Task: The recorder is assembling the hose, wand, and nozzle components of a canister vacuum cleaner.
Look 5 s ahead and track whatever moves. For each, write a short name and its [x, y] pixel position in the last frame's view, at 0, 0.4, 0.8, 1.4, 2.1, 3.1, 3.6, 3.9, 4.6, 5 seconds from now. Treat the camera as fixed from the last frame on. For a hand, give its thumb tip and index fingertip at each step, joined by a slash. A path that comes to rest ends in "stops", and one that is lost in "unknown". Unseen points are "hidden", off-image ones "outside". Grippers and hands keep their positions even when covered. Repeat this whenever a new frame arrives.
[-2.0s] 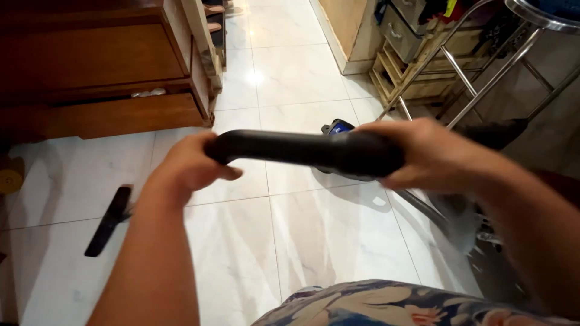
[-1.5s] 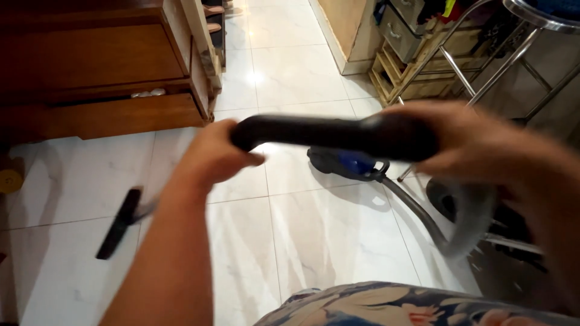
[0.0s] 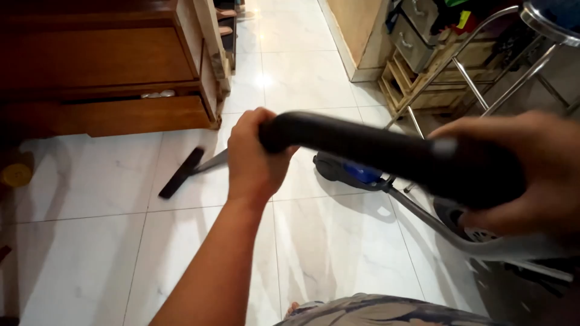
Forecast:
vacuum wand with black handle, grey hose and floor nozzle: [353, 145] [271, 168] [284, 160] [278, 161] [294, 156] [206, 134] [326, 142] [363, 155] [356, 170] [318, 164]
left hand: [298, 141]/[277, 125] [252, 163]/[223, 129] [266, 155]/[240, 124] [261, 143]/[238, 112] [256, 142]/[239, 120] [197, 147]/[185, 109] [276, 142]/[269, 112] [303, 150]/[295, 127] [300, 166]/[286, 146] [274, 161]/[265, 146]
right hand: [472, 223]/[425, 150] [311, 225]/[315, 184] [331, 223]/[330, 183] [333, 243]/[338, 195] [348, 227]/[339, 173] [233, 168]/[236, 144] [394, 201]/[377, 153] [454, 227]/[416, 167] [449, 240]/[407, 184] [398, 228]/[367, 175]

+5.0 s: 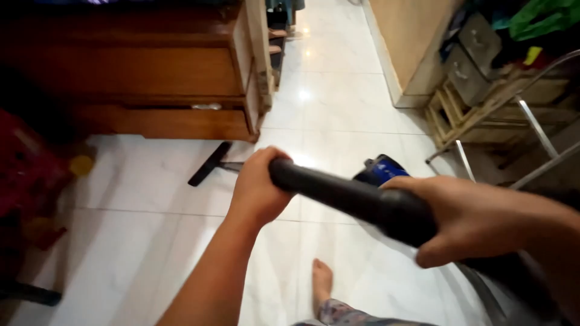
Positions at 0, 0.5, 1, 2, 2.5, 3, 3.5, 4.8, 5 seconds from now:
vacuum wand with black handle, grey hose and floor nozzle: [335, 192] [333, 191] [410, 169] [386, 158] [336, 180] [373, 167] [335, 182] [365, 157] [354, 157]
left hand: [294, 184]/[286, 169] [295, 186]/[280, 161] [354, 183]/[345, 159] [334, 155]/[326, 132] [293, 157]/[296, 141] [327, 156]/[316, 136] [296, 164]/[290, 146] [313, 151]/[303, 127] [306, 151]/[296, 132]
right hand: [410, 267]/[384, 207] [393, 253]/[383, 205] [507, 240]/[470, 174] [491, 267]/[467, 185] [388, 259]/[395, 211] [451, 264]/[443, 202] [391, 267]/[391, 214] [447, 258]/[437, 192] [438, 255]/[432, 196]

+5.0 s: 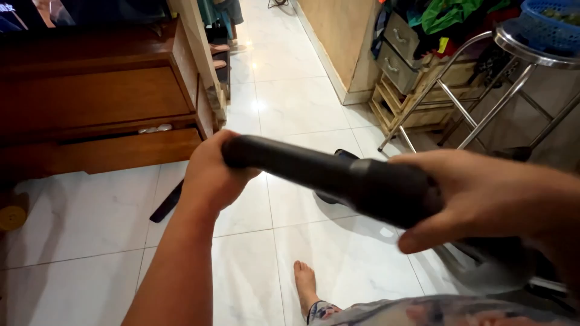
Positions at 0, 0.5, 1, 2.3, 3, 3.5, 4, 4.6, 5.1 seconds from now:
vacuum wand with black handle, grey hose and floor nozzle: [306, 168] [278, 174] [276, 153] [279, 188] [360, 144] [269, 168] [247, 147] [261, 114] [218, 163]
left hand: [261, 168]/[248, 151] [246, 177]/[232, 149] [232, 141]/[222, 125] [241, 180]/[234, 155] [291, 139]/[280, 132] [213, 157]/[207, 154] [188, 141]/[177, 142] [201, 121]/[186, 118] [168, 153]/[154, 151]
right hand: [394, 253]/[384, 195] [335, 239]/[336, 189] [345, 221]/[343, 160] [324, 252]/[329, 205] [491, 203]/[449, 142] [337, 216]/[326, 159] [357, 194]/[362, 168] [381, 160]/[394, 131] [326, 207]/[338, 175]

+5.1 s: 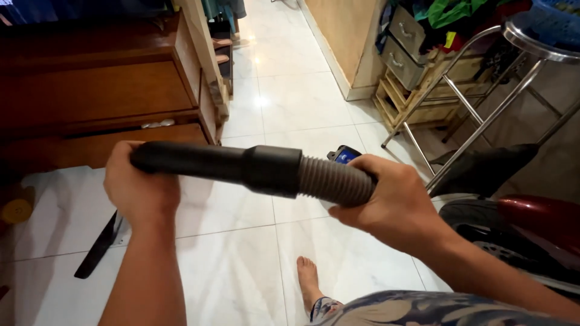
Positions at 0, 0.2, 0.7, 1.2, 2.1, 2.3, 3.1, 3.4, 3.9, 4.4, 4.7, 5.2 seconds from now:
vacuum wand with black handle, grey hose and floor nozzle: [216, 164] [229, 139] [212, 163] [243, 118] [237, 143] [255, 130] [239, 140] [266, 99] [236, 151] [270, 95] [225, 139] [278, 171]
left hand: [163, 153]/[148, 152] [171, 127]/[156, 131] [158, 153]/[148, 150] [177, 121]/[164, 111] [176, 138]/[164, 131] [192, 131]/[178, 118] [185, 135]/[171, 120] [216, 105]/[194, 89] [184, 144]/[177, 135] [213, 112]/[187, 100] [179, 140]/[157, 126] [230, 169]/[218, 150]
right hand: [330, 210]/[343, 176] [346, 192]/[363, 163] [329, 207]/[340, 174] [361, 172]/[379, 141] [362, 208]/[365, 178] [375, 196]/[383, 166] [350, 203]/[353, 171] [382, 172]/[392, 136] [341, 211]/[347, 175] [385, 168]/[400, 127] [339, 198]/[346, 159] [395, 233]/[386, 199]

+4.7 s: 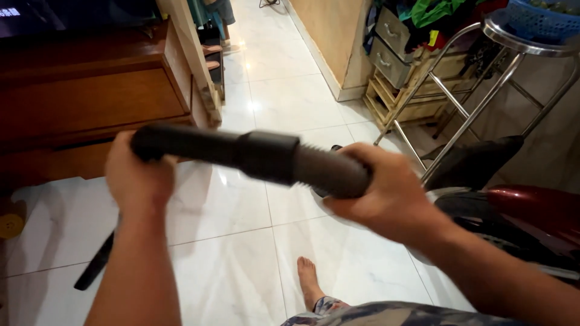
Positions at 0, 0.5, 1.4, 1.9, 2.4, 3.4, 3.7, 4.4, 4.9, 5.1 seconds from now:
vacuum wand with black handle, grey hose and floor nozzle: [214, 149] [268, 179] [282, 206] [278, 214] [338, 162] [340, 175] [312, 185] [386, 187] [358, 200] [397, 182]
left hand: [170, 151]/[147, 138] [221, 178]/[209, 160] [233, 223]/[225, 200] [231, 222]/[232, 194] [279, 188]/[267, 167] [282, 189]/[271, 167] [262, 196]/[250, 176] [325, 204]/[313, 178] [293, 204]/[279, 190] [321, 194]/[303, 183]
right hand: [328, 205]/[333, 165] [385, 237]/[376, 204] [378, 267]/[367, 231] [360, 276]/[342, 228] [440, 224]/[416, 172] [435, 237]/[405, 180] [401, 242]/[373, 188] [473, 255]/[459, 193] [456, 284]/[423, 226] [508, 256]/[474, 192]

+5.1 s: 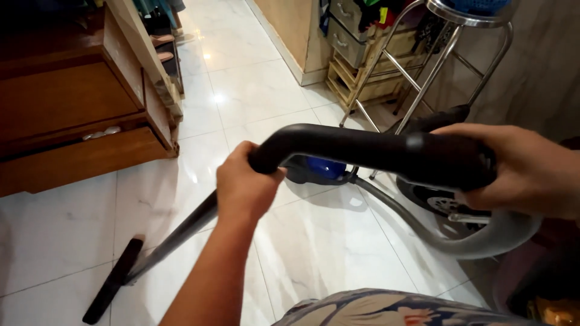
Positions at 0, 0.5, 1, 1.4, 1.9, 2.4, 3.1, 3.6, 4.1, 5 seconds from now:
vacuum wand with black handle, grey hose and floor nozzle: [353, 148] [275, 185] [279, 189] [320, 195] [280, 218] [250, 177] [274, 139] [231, 185] [314, 147] [310, 165]
left hand: [282, 168]/[263, 159] [207, 178]/[195, 177] [216, 182]/[196, 180] [255, 239]/[246, 219] [227, 244]/[217, 231] [182, 221]/[180, 198] [201, 190]/[194, 175] [167, 218]/[168, 193] [237, 190]/[225, 173] [236, 203]/[229, 183]
right hand: [457, 204]/[425, 149] [365, 227]/[328, 175] [360, 235]/[329, 199] [410, 223]/[366, 189] [369, 233]/[330, 197] [404, 207]/[392, 182] [430, 185]/[419, 152] [384, 214]/[374, 181] [409, 204]/[399, 163] [374, 214]/[374, 175]

